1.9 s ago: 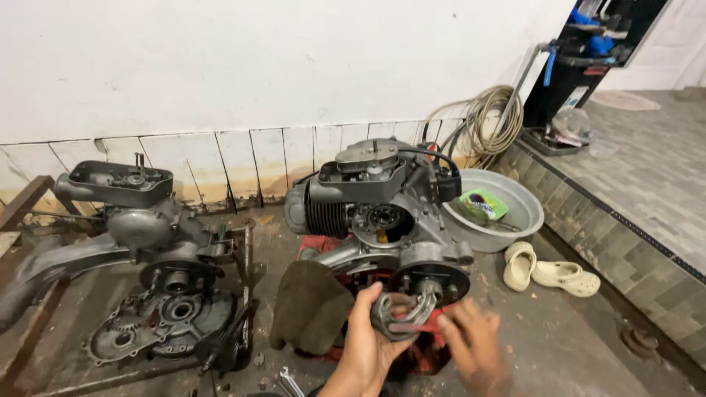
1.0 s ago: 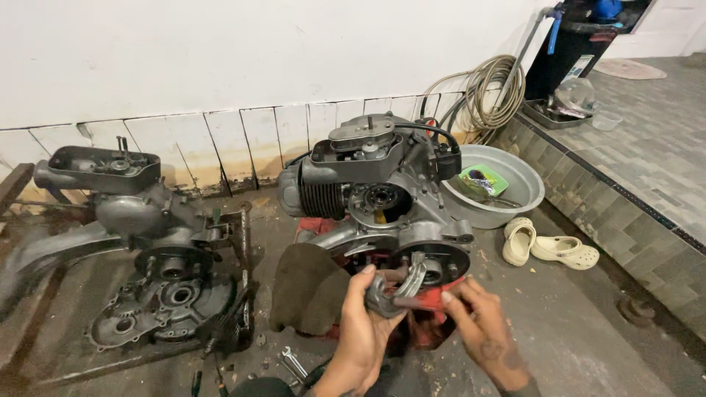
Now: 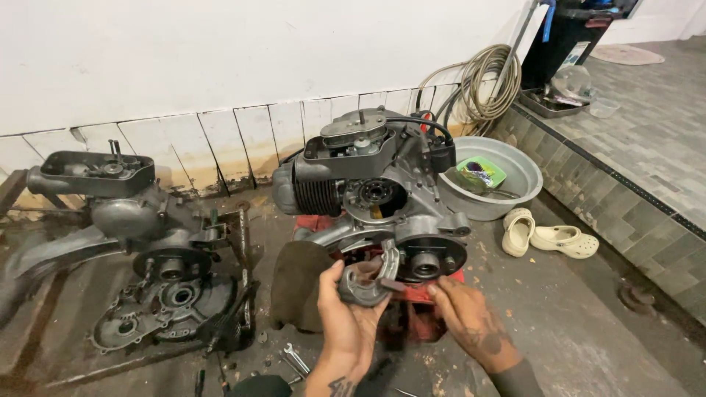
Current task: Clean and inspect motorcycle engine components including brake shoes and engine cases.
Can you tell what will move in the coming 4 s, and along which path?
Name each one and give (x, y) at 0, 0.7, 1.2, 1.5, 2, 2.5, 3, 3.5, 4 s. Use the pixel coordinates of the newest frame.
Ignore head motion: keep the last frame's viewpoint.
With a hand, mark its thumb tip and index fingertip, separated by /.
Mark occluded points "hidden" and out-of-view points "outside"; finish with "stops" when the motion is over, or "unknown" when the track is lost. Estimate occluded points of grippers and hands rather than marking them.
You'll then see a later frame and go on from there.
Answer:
curved metal brake shoe: (372, 291) (396, 291) (401, 300) (394, 300) (392, 304) (398, 307) (400, 301) (406, 294) (410, 306)
red-handled cleaning brush: (417, 292) (458, 274) (461, 273) (448, 279) (426, 310) (445, 299) (459, 286) (458, 280) (485, 274)
left hand: (335, 266)/(368, 265) (372, 276)/(400, 275) (367, 276)/(401, 274) (364, 274)/(396, 275) (360, 274)/(396, 275) (368, 276)/(402, 279) (370, 277)/(402, 275) (417, 306)/(417, 285) (450, 352)/(422, 276)
right hand: (434, 292)/(436, 291) (478, 272)/(481, 278) (479, 275)/(470, 286) (465, 276)/(465, 285) (438, 302)/(438, 314) (453, 287)/(457, 296) (469, 278)/(471, 289) (475, 273)/(476, 281) (508, 268)/(505, 271)

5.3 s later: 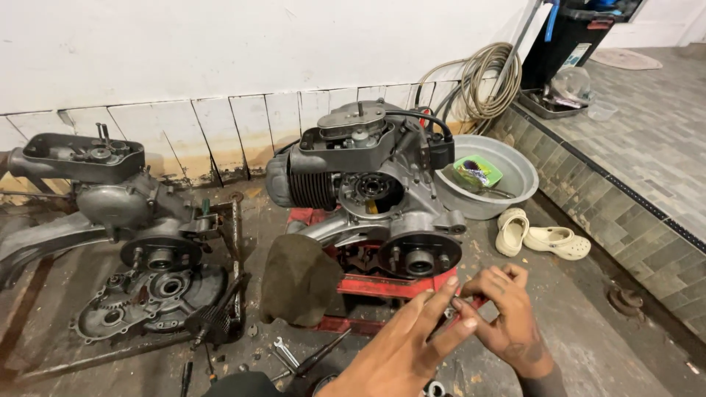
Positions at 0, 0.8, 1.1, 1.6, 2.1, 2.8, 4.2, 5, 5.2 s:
curved metal brake shoe: (438, 336) (427, 343) (430, 306) (404, 294) (392, 290) (394, 297) stops
red-handled cleaning brush: (473, 303) (486, 307) (493, 318) (462, 279) (447, 275) (452, 284) (451, 286) (437, 292) (446, 283)
left hand: (435, 357)/(480, 327) (436, 393)/(459, 298) (407, 330)/(422, 272) (392, 283)/(412, 274) (379, 278)/(393, 271) (383, 284)/(404, 280) stops
right hand: (455, 305)/(465, 303) (473, 292)/(453, 293) (470, 297)/(442, 293) (481, 274)/(469, 272) (457, 272)/(467, 276) (454, 283)/(465, 277) (456, 286)/(464, 284) (439, 293)/(450, 288) (452, 283)/(462, 281)

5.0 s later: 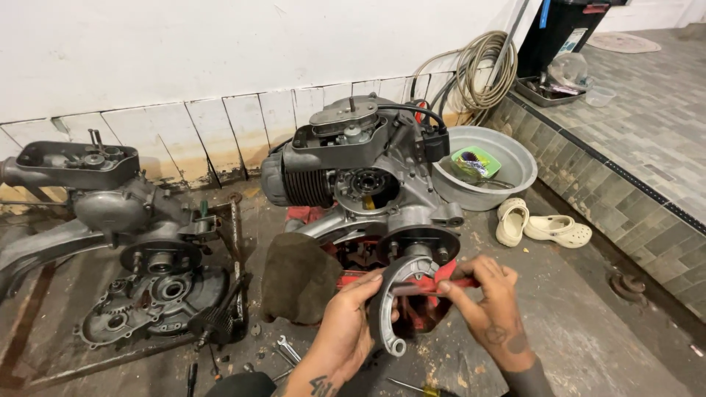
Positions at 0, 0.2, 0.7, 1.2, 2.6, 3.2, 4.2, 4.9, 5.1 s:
curved metal brake shoe: (387, 293) (389, 296) (387, 297) (386, 300) (385, 300) (385, 298) (414, 287) (417, 297) (421, 294)
red-handled cleaning brush: (435, 287) (443, 278) (431, 297) (436, 291) (438, 292) (455, 271) (466, 265) (466, 273) (476, 261)
left hand: (376, 279)/(395, 272) (380, 280)/(397, 277) (379, 283)/(400, 276) (377, 283)/(396, 278) (380, 284)/(396, 281) (376, 281)/(395, 275) (405, 310)/(414, 282) (409, 317)/(421, 287) (409, 317)/(421, 288)
right hand: (436, 288)/(448, 283) (450, 277)/(460, 276) (435, 295)/(445, 293) (441, 293)/(456, 284) (440, 294)/(464, 286) (462, 274)/(477, 268) (478, 270)/(481, 277) (480, 272)/(483, 275) (487, 262)/(488, 267)

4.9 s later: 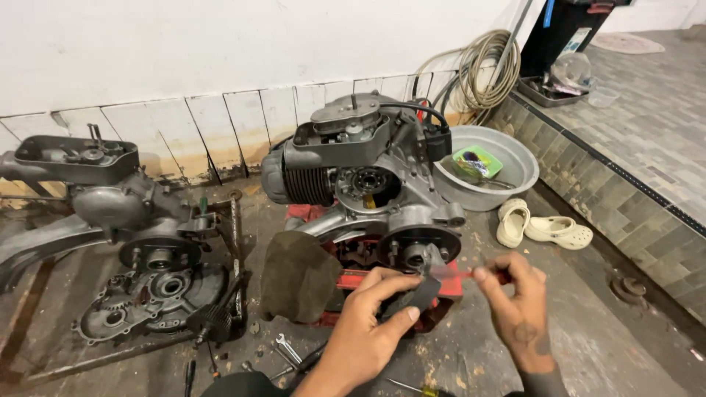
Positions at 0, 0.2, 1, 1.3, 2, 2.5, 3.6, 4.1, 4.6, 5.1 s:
curved metal brake shoe: (417, 296) (420, 293) (420, 296) (433, 270) (398, 287) (392, 292) (378, 303) (376, 302) (379, 305) (414, 302)
red-handled cleaning brush: (466, 272) (475, 260) (494, 268) (534, 261) (451, 271) (444, 282) (423, 296) (442, 272) (443, 274) (464, 275)
left hand: (408, 316)/(420, 286) (408, 316)/(421, 287) (411, 323)/(436, 301) (403, 291)/(383, 237) (388, 279)/(398, 268) (378, 273)/(394, 280) (368, 275)/(388, 276) (364, 272)/(380, 280) (379, 271)/(388, 285) (417, 329)/(422, 284)
right hand: (480, 271)/(483, 274) (487, 261)/(488, 266) (460, 280)/(446, 280) (496, 267)/(480, 270) (462, 279)/(450, 277) (451, 280)/(458, 277) (424, 298)/(438, 292) (451, 274)/(463, 274) (451, 279)/(464, 277) (475, 274)/(469, 283)

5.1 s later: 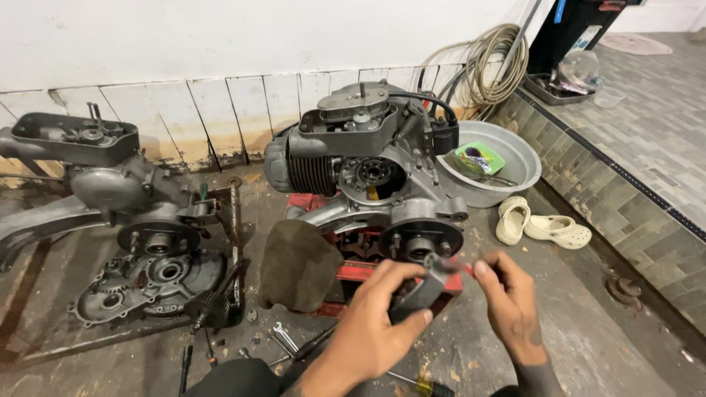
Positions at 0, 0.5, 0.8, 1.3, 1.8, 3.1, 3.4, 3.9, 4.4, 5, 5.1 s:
curved metal brake shoe: (419, 293) (414, 290) (423, 284) (394, 314) (398, 307) (383, 297) (382, 298) (380, 302) (382, 311) stops
red-handled cleaning brush: (468, 269) (469, 258) (479, 259) (455, 273) (469, 257) (428, 279) (420, 286) (426, 293) (439, 326) (431, 316) (428, 320)
left hand: (421, 321)/(428, 276) (416, 316)/(426, 276) (417, 315)/(425, 271) (392, 284)/(418, 255) (393, 272)/(416, 253) (375, 266)/(399, 268) (374, 268)/(390, 264) (376, 266)/(398, 258) (385, 267)/(409, 252) stops
right hand: (479, 268)/(472, 277) (483, 259)/(481, 267) (493, 257)/(457, 262) (464, 282)/(455, 291) (480, 263)/(459, 269) (433, 284)/(445, 271) (427, 292)/(427, 291) (428, 298)/(439, 293) (439, 334)/(445, 324) (430, 328)/(444, 310) (427, 332)/(443, 314)

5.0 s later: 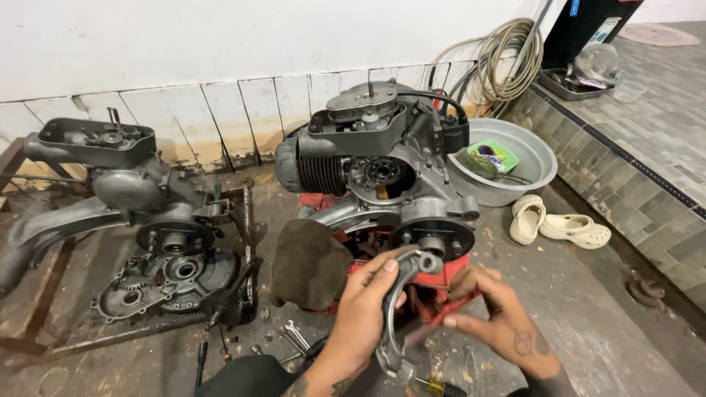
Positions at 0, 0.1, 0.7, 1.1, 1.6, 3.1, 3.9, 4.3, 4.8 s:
curved metal brake shoe: (392, 309) (394, 310) (392, 308) (395, 304) (395, 304) (394, 298) (417, 271) (421, 277) (407, 281)
red-handled cleaning brush: (441, 315) (438, 319) (437, 295) (457, 275) (450, 284) (469, 264) (495, 251) (487, 268) (498, 243)
left hand: (393, 266)/(416, 251) (397, 270)/(420, 255) (402, 273)/(413, 248) (405, 274)/(412, 247) (406, 276)/(412, 246) (396, 267)/(400, 244) (420, 292)/(418, 253) (424, 301)/(425, 278) (440, 324)/(456, 301)
right hand: (441, 327)/(454, 309) (438, 331)/(454, 314) (446, 307)/(461, 290) (461, 284)/(483, 277) (454, 293)/(473, 279) (471, 275)/(488, 270) (498, 261)/(515, 263) (491, 278)/(504, 272) (504, 255)/(500, 261)

